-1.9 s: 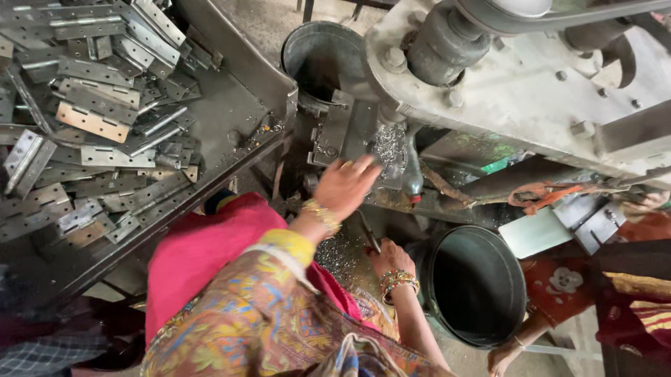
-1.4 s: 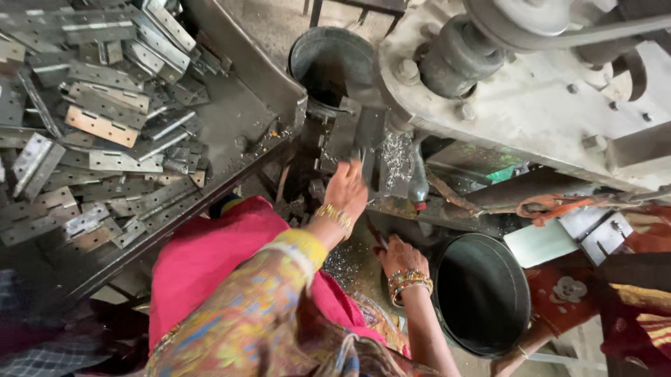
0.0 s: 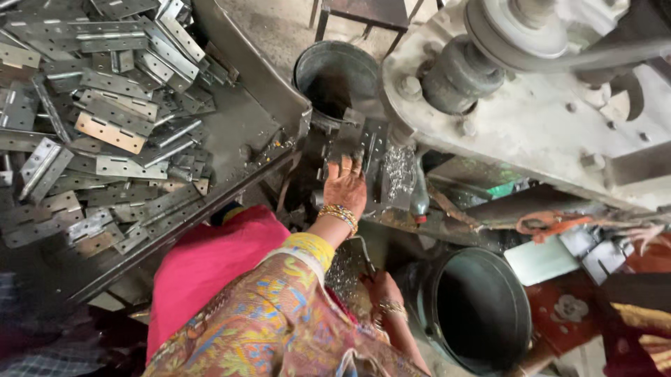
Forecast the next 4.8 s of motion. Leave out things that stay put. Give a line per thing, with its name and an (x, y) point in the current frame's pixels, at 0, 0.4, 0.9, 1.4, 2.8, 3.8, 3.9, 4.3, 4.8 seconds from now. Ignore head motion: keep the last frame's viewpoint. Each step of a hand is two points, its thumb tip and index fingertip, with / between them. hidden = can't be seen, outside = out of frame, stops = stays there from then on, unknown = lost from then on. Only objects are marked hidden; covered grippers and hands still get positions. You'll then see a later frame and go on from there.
bent metal crank handle: (362, 242) (363, 249) (355, 238) (355, 230) (368, 250) (366, 236) (364, 243) (365, 247) (364, 249)
dark steel hinge: (370, 147) (376, 145) (376, 140) (376, 140) (376, 140) (378, 132) stops
copper-tinted steel hinge: (113, 126) (113, 126) (101, 144) (96, 139) (371, 180) (366, 172) stops
left hand: (363, 181)/(359, 165) (370, 174)/(365, 160) (161, 163)/(157, 156) (141, 155)/(129, 142) (371, 197)/(364, 192) (362, 201)/(357, 194) (363, 199)/(357, 195) (361, 187)/(359, 174) (361, 191)/(355, 189)
right hand: (363, 277)/(374, 280) (371, 281)/(382, 285) (363, 274)/(375, 277) (374, 266)/(392, 254) (370, 282)/(381, 287) (373, 281)/(382, 285) (367, 279)/(376, 286) (368, 271)/(381, 281) (374, 283)/(383, 290)

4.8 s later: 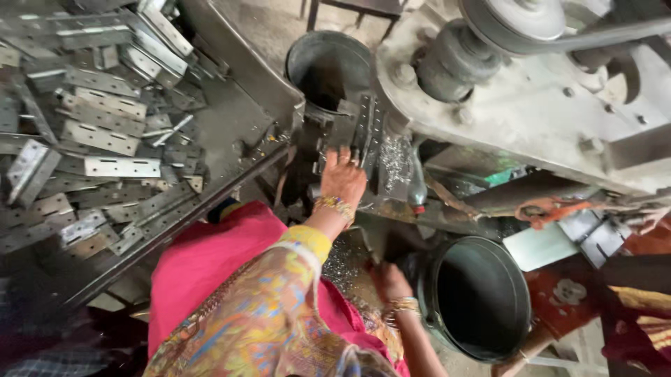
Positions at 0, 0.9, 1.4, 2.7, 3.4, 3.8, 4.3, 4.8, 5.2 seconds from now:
copper-tinted steel hinge: (361, 153) (358, 159) (371, 165) (366, 158) (364, 139) (367, 125) (367, 133) (364, 131) (377, 122)
dull silver steel hinge: (102, 134) (102, 134) (102, 134) (102, 134) (102, 134) (102, 134) (102, 134) (102, 134) (55, 119)
left hand: (356, 171)/(350, 170) (354, 192)/(349, 167) (381, 180)/(376, 173) (362, 179)/(360, 161) (360, 161)/(358, 146) (359, 153)/(357, 135) (359, 157)/(358, 137) (360, 162)/(358, 142) (140, 139)/(84, 113)
right hand: (372, 263)/(380, 270) (370, 256)/(382, 252) (373, 247)/(380, 250) (370, 257)/(377, 261) (370, 250)/(375, 256) (368, 257)/(377, 258) (361, 258)/(375, 263) (366, 267)/(372, 270) (366, 261)/(376, 264)

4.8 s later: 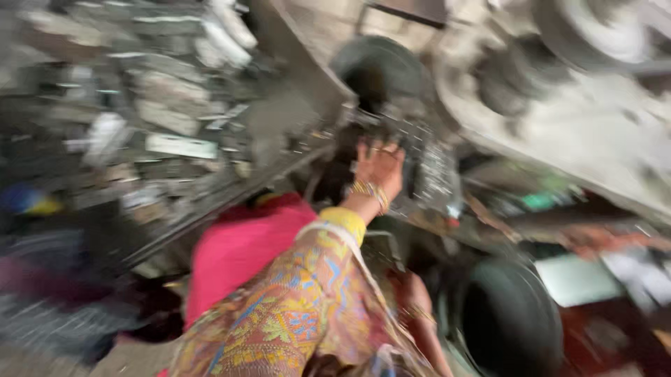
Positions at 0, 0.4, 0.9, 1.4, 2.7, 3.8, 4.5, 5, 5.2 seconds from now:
bent metal crank handle: (386, 235) (379, 230) (391, 232) (406, 234) (398, 228) (393, 221) (400, 233) (401, 232) (395, 243)
copper-tinted steel hinge: (411, 141) (425, 134) (425, 134) (425, 134) (424, 118) hidden hidden hidden hidden
dull silver steel hinge: (168, 115) (142, 98) (302, 134) (411, 172) (410, 158) (415, 138) (420, 175) (405, 170) (407, 160)
left hand: (400, 171)/(401, 152) (199, 124)/(156, 95) (272, 120)/(260, 95) (410, 196)/(397, 176) (399, 174)/(399, 159) (398, 160)/(402, 145) (413, 194)/(419, 183) (395, 196)/(386, 190) (402, 187)/(393, 182)
right hand: (390, 276)/(395, 281) (389, 270)/(398, 275) (398, 271)/(408, 281) (405, 265)/(426, 257) (399, 268)/(409, 270) (397, 271)/(408, 275) (398, 257)/(410, 258) (408, 262)/(421, 257) (395, 268)/(405, 269)

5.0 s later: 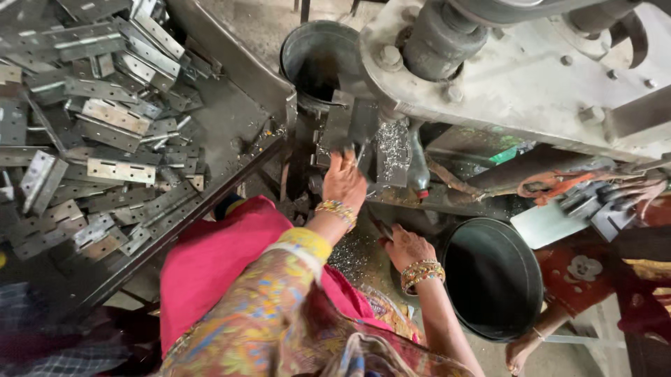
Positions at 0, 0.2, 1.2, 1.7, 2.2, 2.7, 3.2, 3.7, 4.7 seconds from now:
bent metal crank handle: (373, 218) (370, 230) (363, 223) (359, 219) (357, 220) (364, 217) (383, 222) (374, 217) (367, 218)
dull silver steel hinge: (359, 157) (359, 147) (360, 128) (369, 119) (369, 119) (369, 119) (369, 119) (369, 119) (372, 92)
bright silver steel hinge: (122, 172) (122, 172) (122, 172) (122, 172) (125, 177) (279, 142) (365, 164) (362, 154) (365, 131)
left hand: (357, 184)/(349, 180) (362, 174)/(354, 171) (355, 166)/(359, 146) (333, 161)/(330, 144) (119, 179)/(119, 164) (258, 149)/(260, 138) (366, 187)/(358, 171) (357, 178)/(353, 162) (361, 156)/(362, 138)
right hand: (384, 246)/(397, 238) (374, 254)/(385, 253) (373, 257)/(383, 262) (380, 263)/(388, 266) (374, 259)/(386, 260) (381, 256)/(392, 263) (389, 244)/(405, 242) (382, 247)/(395, 249) (372, 254)/(383, 256)

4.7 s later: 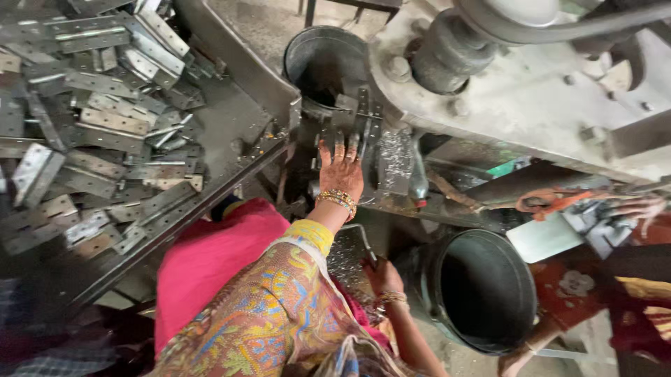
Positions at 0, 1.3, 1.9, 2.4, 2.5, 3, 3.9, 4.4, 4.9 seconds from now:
bent metal crank handle: (360, 227) (364, 223) (364, 231) (364, 235) (362, 236) (354, 230) (350, 222) (371, 234) (370, 241)
bright silver steel hinge: (361, 141) (347, 169) (356, 162) (362, 141) (368, 142) (363, 137) (369, 126) stops
grey steel hinge: (167, 204) (167, 204) (167, 204) (167, 204) (167, 204) (160, 199) (145, 186) (357, 168) (363, 165)
left hand: (356, 166)/(358, 148) (353, 190)/(352, 184) (353, 182)/(350, 176) (357, 175)/(352, 168) (355, 180)/(355, 162) (357, 171)/(353, 158) (156, 197)/(149, 176) (358, 188)/(355, 176) (364, 187)/(357, 181)
right hand: (363, 263)/(374, 265) (371, 256)/(385, 255) (368, 266)/(378, 268) (367, 270)/(380, 275) (359, 273)/(370, 278) (365, 272)/(373, 274) (369, 266)/(380, 265) (372, 264)/(387, 259) (370, 264)/(384, 267)

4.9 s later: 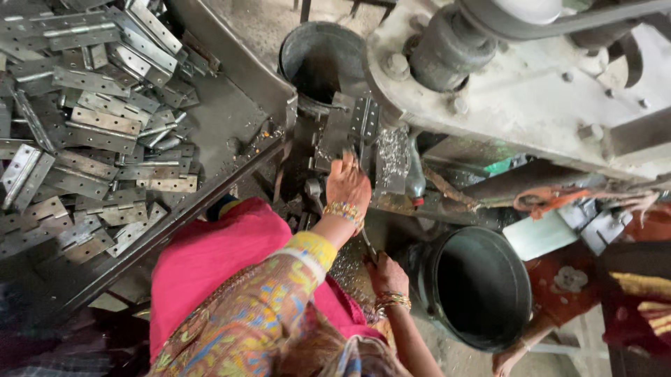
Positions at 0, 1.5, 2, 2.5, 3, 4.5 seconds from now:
bent metal crank handle: (364, 234) (353, 227) (359, 235) (364, 228) (367, 220) (355, 226)
grey steel hinge: (356, 157) (357, 139) (364, 135) (370, 161) (357, 153) (355, 129)
left hand: (357, 179)/(350, 173) (351, 167)/(351, 148) (355, 157)/(353, 143) (366, 184)/(368, 175) (355, 180)/(350, 169) (355, 166)/(354, 149)
right hand: (365, 256)/(379, 259) (363, 265)/(372, 266) (359, 271)/(367, 273) (364, 251)/(379, 249) (375, 247)/(389, 244) (365, 266)/(373, 268)

